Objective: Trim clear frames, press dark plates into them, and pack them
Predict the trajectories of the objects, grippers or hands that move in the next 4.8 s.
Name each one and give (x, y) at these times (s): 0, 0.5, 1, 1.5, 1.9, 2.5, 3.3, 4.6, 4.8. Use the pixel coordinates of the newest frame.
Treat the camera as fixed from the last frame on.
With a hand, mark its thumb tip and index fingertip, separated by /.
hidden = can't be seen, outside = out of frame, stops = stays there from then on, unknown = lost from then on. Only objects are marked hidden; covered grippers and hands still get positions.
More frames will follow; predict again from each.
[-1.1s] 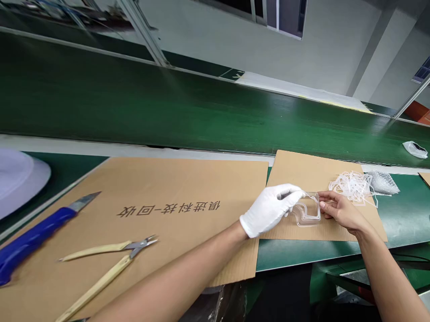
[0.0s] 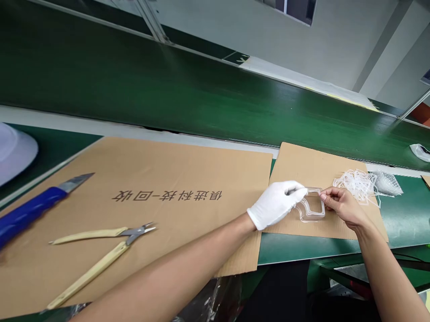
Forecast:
left hand: (307, 190)/(305, 199) (306, 188)/(302, 199) (305, 185)/(305, 189) (303, 186)/(301, 194) (301, 186)/(293, 196) (299, 187)/(294, 189) (304, 201)/(303, 191) (307, 200)/(305, 193) (306, 198)/(304, 195)
right hand: (320, 195)/(320, 198) (322, 196)/(324, 187) (317, 192)/(314, 186) (318, 187)/(319, 188) (317, 189)/(320, 191) (307, 189)/(309, 191) (312, 204)/(318, 190) (324, 210)/(327, 204) (325, 210)/(328, 204)

